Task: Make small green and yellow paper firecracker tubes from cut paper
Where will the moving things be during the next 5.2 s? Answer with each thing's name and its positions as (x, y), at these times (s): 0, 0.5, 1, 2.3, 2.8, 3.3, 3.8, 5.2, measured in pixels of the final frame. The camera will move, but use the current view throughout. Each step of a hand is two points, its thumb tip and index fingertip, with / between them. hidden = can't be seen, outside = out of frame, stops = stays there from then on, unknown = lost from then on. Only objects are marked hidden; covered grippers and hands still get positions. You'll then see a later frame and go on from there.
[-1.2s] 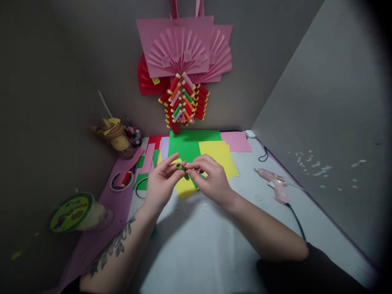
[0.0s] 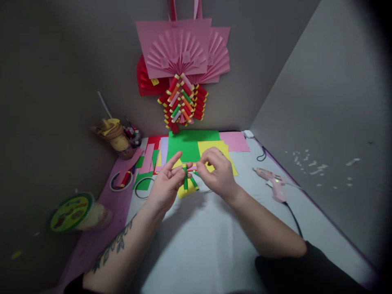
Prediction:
green paper tube with yellow ends: (186, 178) (188, 186) (184, 172) (187, 163) (199, 170) (201, 174) (201, 180) (201, 178)
left hand: (186, 170)/(180, 152) (191, 178)/(180, 150) (181, 166)/(174, 151) (180, 165)/(178, 161) (187, 172)/(183, 161) (193, 191)/(191, 182) (196, 190)/(193, 181) (191, 195)/(188, 167)
right hand: (201, 163)/(198, 166) (197, 163)/(194, 166) (197, 163)/(195, 159) (195, 162)/(196, 161) (207, 175)/(205, 176) (208, 190)/(194, 171) (201, 190)/(190, 169) (199, 189)/(192, 163)

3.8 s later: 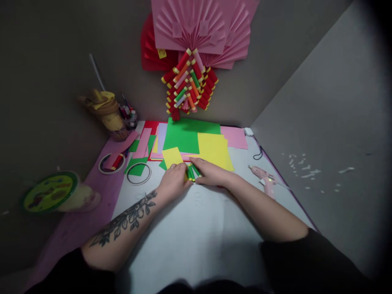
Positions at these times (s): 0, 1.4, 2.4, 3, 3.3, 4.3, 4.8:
green paper tube with yellow ends: (190, 173) (191, 170) (190, 176) (193, 183) stops
green paper tube with yellow ends: (193, 172) (195, 169) (193, 174) (199, 180) stops
small green paper square: (137, 167) (137, 167) (137, 167) (137, 167) (137, 167) (164, 157) (177, 178)
left hand: (191, 181)/(188, 171) (184, 185)/(185, 157) (178, 190)/(187, 183) (171, 186)/(177, 174) (157, 173)/(160, 169) (157, 169)/(152, 161) (170, 196)/(164, 184)
right hand: (196, 182)/(187, 159) (193, 180)/(189, 154) (190, 184)/(183, 165) (207, 165)/(206, 160) (191, 183)/(188, 181) (172, 198)/(168, 185) (178, 195)/(185, 187)

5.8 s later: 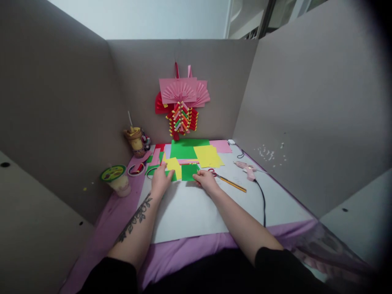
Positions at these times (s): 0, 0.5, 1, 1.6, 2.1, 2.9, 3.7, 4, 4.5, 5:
small green paper square: (190, 172) (188, 184) (188, 187) (185, 183) (187, 190) stops
thin white tape roll: (153, 173) (153, 173) (153, 173) (153, 173) (154, 175) (175, 178) (185, 177) (185, 177) (185, 180) (181, 174)
left hand: (173, 172)/(170, 166) (184, 183)/(179, 183) (185, 185)/(184, 182) (180, 179)/(180, 180) (161, 182)/(156, 182) (170, 174)/(171, 173) (188, 184)/(189, 183) (189, 184)/(188, 183) (185, 183)/(186, 184) (181, 179)/(184, 178)
right hand: (192, 176)/(197, 177) (188, 181)/(190, 177) (190, 180)/(194, 180) (194, 186)/(192, 187) (192, 193)/(192, 196) (194, 193)/(184, 194) (193, 178)/(191, 178) (193, 178)/(192, 176) (195, 177)/(193, 179) (198, 177)/(198, 179)

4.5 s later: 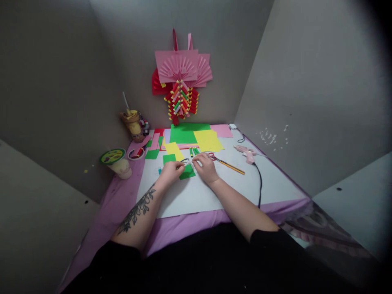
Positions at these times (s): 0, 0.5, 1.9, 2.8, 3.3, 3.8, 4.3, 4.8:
thin white tape roll: (184, 163) (180, 157) (161, 162) stops
left hand: (184, 166)/(185, 167) (181, 162)/(183, 161) (184, 164)/(186, 153) (186, 175)/(185, 167) (174, 169)/(176, 160) (184, 174)/(188, 170) (179, 171)/(184, 168) (184, 170)/(186, 169)
right hand: (194, 160)/(193, 162) (198, 160)/(197, 162) (198, 157)/(200, 158) (191, 160)/(193, 159) (193, 172)/(190, 168) (194, 167)/(194, 166) (199, 158)/(198, 160) (194, 159)/(197, 160)

